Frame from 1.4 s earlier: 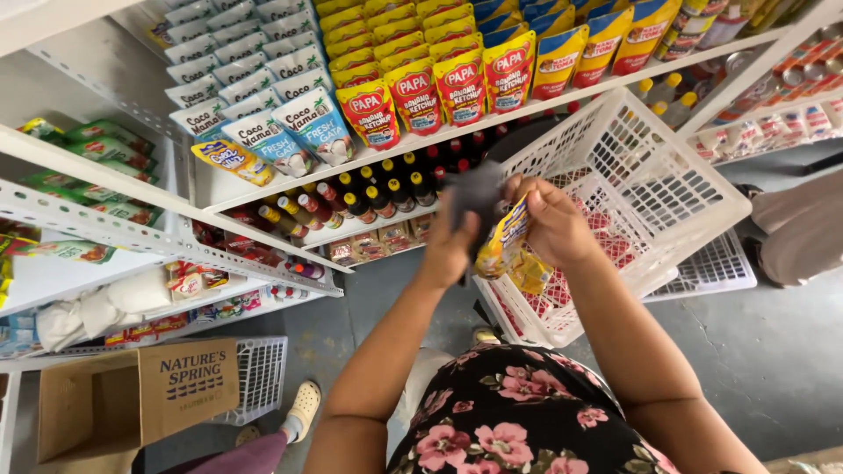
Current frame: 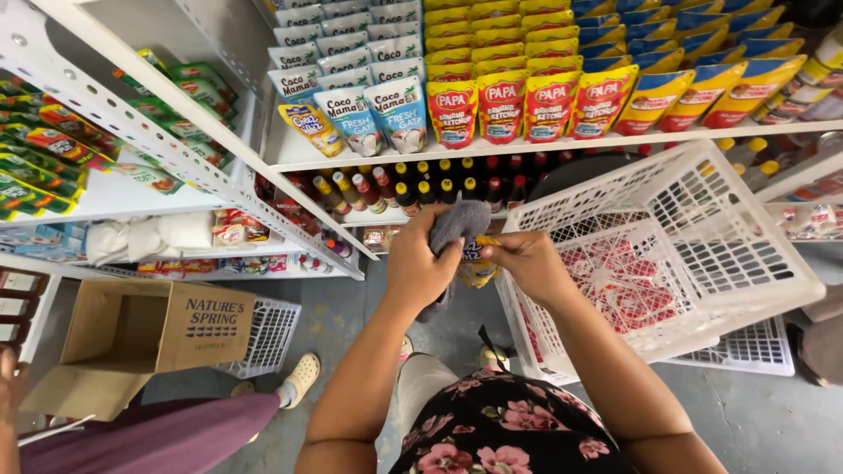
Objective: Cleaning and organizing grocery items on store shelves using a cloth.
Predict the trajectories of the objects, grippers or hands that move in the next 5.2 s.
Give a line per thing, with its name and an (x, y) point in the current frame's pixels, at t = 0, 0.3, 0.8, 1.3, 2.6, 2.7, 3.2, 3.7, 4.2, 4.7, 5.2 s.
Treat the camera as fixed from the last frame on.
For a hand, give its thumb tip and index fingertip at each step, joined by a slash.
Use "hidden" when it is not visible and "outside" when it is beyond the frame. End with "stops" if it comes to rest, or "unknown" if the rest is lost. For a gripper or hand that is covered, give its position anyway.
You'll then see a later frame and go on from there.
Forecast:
gray cloth: (457, 230) (391, 219) (215, 53) hidden outside outside (243, 32) (288, 34) (486, 233) (504, 279) (519, 224)
yellow Cheez Whiz pouch: (477, 261) (410, 249) (235, 90) hidden hidden hidden hidden hidden hidden hidden hidden
yellow Cheez Whiz pouch: (556, 288) (556, 288) (556, 288) (556, 288) (556, 288) (556, 288) (556, 288) (556, 288) (556, 288) (555, 289) (615, 241)
left hand: (459, 238)/(450, 217) (388, 228)/(386, 213) (212, 75)/(194, 52) outside outside outside outside (278, 54)/(273, 8) (482, 236)/(478, 200) (490, 241)/(516, 254) (520, 227)/(514, 206)
right hand: (484, 251)/(480, 247) (416, 235)/(410, 224) (340, 157)/(333, 156) (334, 172)/(335, 155) (332, 185)/(339, 174) (331, 184)/(338, 175) (338, 193)/(344, 172) (392, 210)/(399, 197) (564, 275)/(569, 274) (560, 306)/(571, 272) (631, 247)/(596, 229)

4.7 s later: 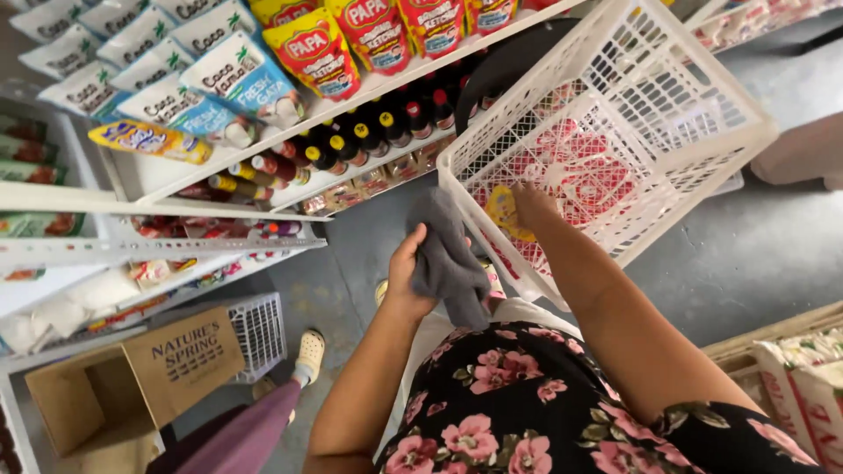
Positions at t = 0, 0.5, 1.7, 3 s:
gray cloth: (447, 257) (439, 200) (516, 182) (530, 225)
yellow Cheez Whiz pouch: (507, 213) (551, 174) (573, 160) (564, 281)
left hand: (416, 222)/(450, 222) (440, 207)/(426, 180) (530, 222)/(531, 184) (536, 250)/(522, 224)
right hand: (516, 228)/(517, 189) (569, 175)/(526, 162) (587, 152)/(585, 121) (512, 247)/(506, 273)

